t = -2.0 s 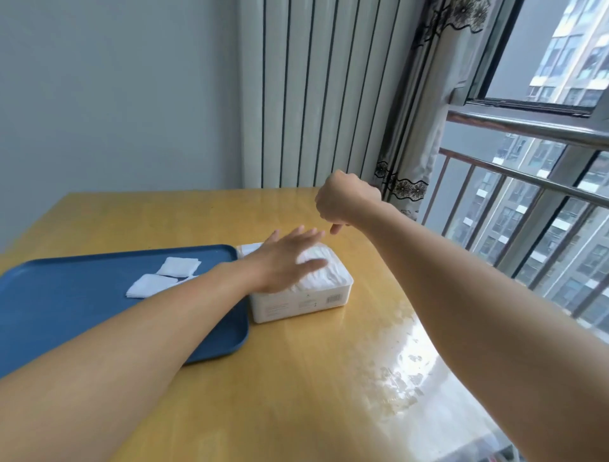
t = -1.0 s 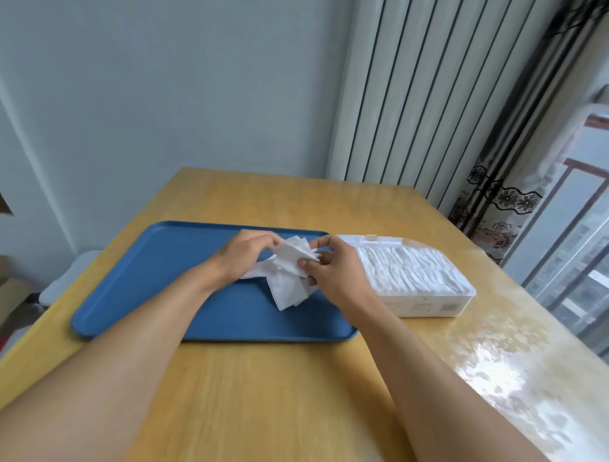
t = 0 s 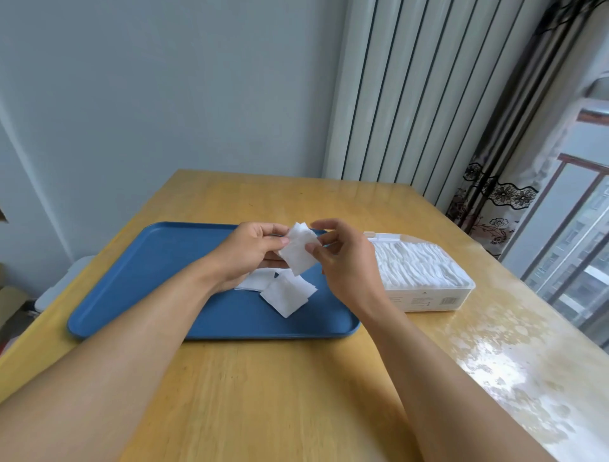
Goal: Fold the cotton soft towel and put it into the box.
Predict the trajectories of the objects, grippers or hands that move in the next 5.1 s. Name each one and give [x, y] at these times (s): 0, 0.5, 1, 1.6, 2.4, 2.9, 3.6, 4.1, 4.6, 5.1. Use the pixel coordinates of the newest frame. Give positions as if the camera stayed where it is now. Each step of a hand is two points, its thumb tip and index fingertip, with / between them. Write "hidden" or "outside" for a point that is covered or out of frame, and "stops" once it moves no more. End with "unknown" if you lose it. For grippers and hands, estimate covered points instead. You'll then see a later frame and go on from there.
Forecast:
white folded cotton towel: [299, 248] [299, 257] [294, 250] [300, 259] [296, 241] [295, 234] [293, 232] [264, 246] [262, 253] [261, 254]
white folded cotton towel: [287, 293] [287, 293] [287, 293] [287, 293] [287, 293] [287, 293] [287, 293] [284, 298] [275, 300] [289, 288]
left hand: [286, 241]/[299, 240] [296, 238]/[302, 250] [281, 231]/[291, 239] [294, 235]/[303, 245] [287, 224]/[293, 231] [273, 218]/[281, 224] [294, 222]/[294, 222] [262, 239]/[266, 240] [259, 248]/[262, 248] [257, 248]/[263, 250]
right hand: [311, 242]/[311, 226] [303, 244]/[312, 242] [308, 239]/[314, 242] [309, 242]/[311, 244] [306, 239]/[317, 245] [307, 237]/[316, 243] [310, 237]/[322, 242] [282, 300]/[300, 296] [271, 304]/[296, 300] [283, 295]/[303, 280]

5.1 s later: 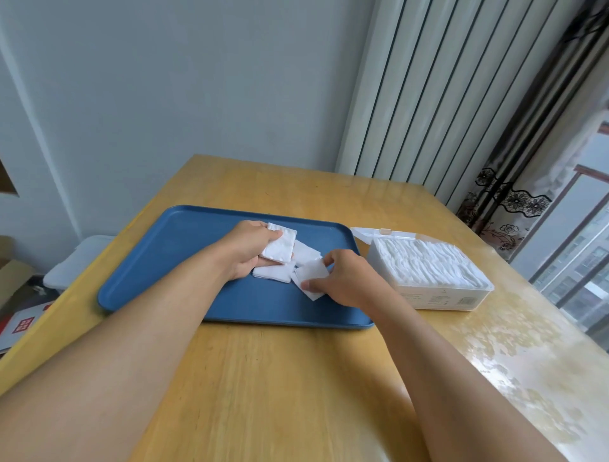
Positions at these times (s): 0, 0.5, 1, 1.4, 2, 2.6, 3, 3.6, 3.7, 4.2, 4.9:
white folded cotton towel: [280, 243] [300, 229] [325, 230] [305, 218] [320, 227] [273, 233] [279, 225] [305, 225] [306, 225] [259, 217] [294, 223]
white folded cotton towel: [311, 278] [333, 231] [334, 230] [331, 222] [324, 227] hidden hidden hidden hidden hidden hidden
white folded cotton towel: [304, 253] [304, 253] [304, 253] [304, 253] [304, 253] [297, 251] [305, 232] [308, 225] [307, 225] hidden hidden
white folded cotton towel: [273, 272] [273, 272] [273, 272] [273, 272] [273, 272] [273, 272] [273, 272] [273, 272] [273, 272] [277, 268] [296, 250]
left hand: [278, 237]/[282, 240] [303, 218]/[305, 224] [318, 207]/[332, 226] [298, 210]/[314, 211] [324, 209]/[332, 223] [270, 226]/[278, 226] [277, 219]/[289, 219] [310, 215]/[316, 220] [309, 221]/[316, 221] [259, 210]/[265, 209] [301, 229]/[313, 233]
right hand: [303, 285]/[321, 271] [323, 231]/[321, 230] [324, 230]/[320, 233] [340, 222]/[329, 226] [328, 224]/[329, 229] [296, 256]/[318, 262] [308, 239]/[306, 238] [310, 232]/[306, 231] [309, 232]/[310, 233] [279, 268]/[295, 267] [309, 240]/[306, 230]

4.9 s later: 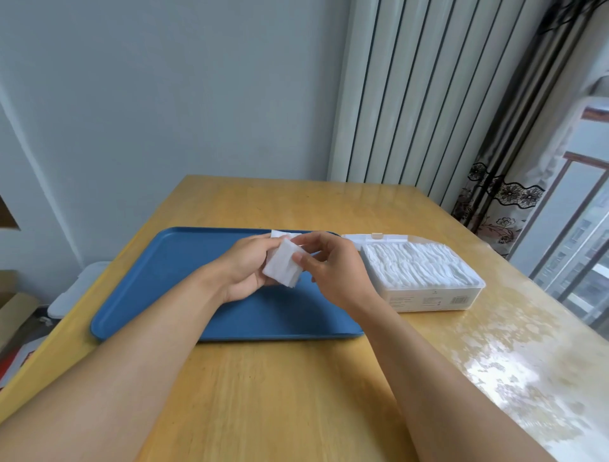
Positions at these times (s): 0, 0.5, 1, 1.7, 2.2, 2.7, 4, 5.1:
white folded cotton towel: [282, 236] [273, 240] [269, 228] [275, 242] [279, 242] [284, 241] [275, 236] [284, 240]
white folded cotton towel: [285, 263] [287, 262] [292, 258] [299, 243] [300, 242] [302, 242] [299, 243] [309, 239]
left hand: [289, 242]/[302, 244] [277, 242]/[280, 243] [276, 232]/[276, 223] [280, 240]/[297, 241] [289, 232]/[297, 234] [290, 238]/[301, 238] [283, 235]/[295, 234] [292, 240]/[303, 239]
right hand: [297, 252]/[292, 242] [308, 267]/[292, 256] [288, 265]/[301, 249] [312, 247]/[309, 238] [307, 244]/[306, 236] [316, 232]/[310, 237] [312, 237]/[314, 242] [312, 237]/[318, 245]

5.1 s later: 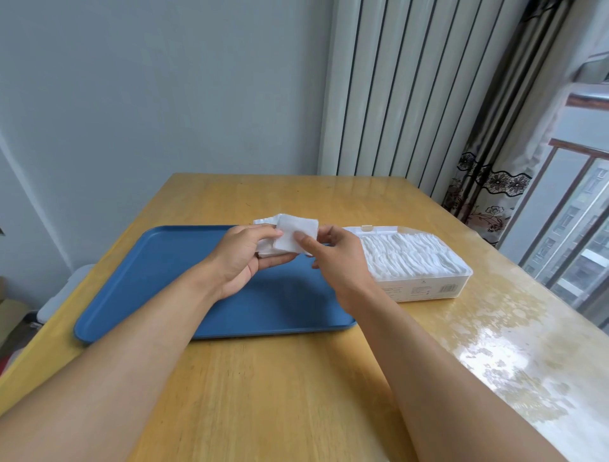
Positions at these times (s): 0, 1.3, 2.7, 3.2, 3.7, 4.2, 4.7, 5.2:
white folded cotton towel: [271, 235] [280, 228] [495, 228] [491, 232] [495, 233] [465, 243] [446, 252] hidden
white folded cotton towel: [296, 233] [282, 228] hidden hidden hidden hidden hidden hidden
left hand: [279, 235]/[291, 233] [272, 227]/[287, 221] [471, 296]/[465, 250] [481, 304]/[475, 269] [454, 299]/[466, 259] [450, 307]/[449, 266] [430, 305]/[430, 265] [429, 302]/[440, 252]
right hand: [299, 231]/[305, 239] [288, 234]/[306, 225] [493, 220]/[484, 225] [491, 223]/[479, 228] [492, 225]/[481, 230] [459, 240]/[453, 250] [446, 261]/[461, 249] [456, 258]/[465, 261]

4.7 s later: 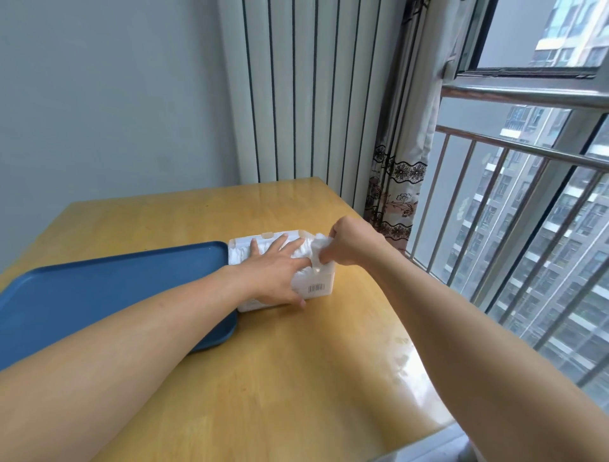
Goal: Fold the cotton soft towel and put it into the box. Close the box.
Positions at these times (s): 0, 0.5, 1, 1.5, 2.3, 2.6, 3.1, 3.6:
hinged plastic box lid: [263, 238] [263, 238] [263, 238] [263, 238] [263, 238] [263, 236] [279, 242] [278, 258]
left hand: [306, 304]/[312, 266] [305, 302]/[317, 252] [296, 303]/[316, 261] [293, 299]/[309, 247] [305, 242]/[286, 211] [222, 236]/[224, 250] [225, 204]/[238, 238] [252, 266]/[242, 259]
right hand: [319, 261]/[334, 247] [324, 257]/[331, 259] [318, 264]/[330, 264] [321, 259]/[329, 260] [331, 225]/[331, 230] [306, 234]/[310, 240] [330, 224]/[317, 220] [305, 258]/[315, 252]

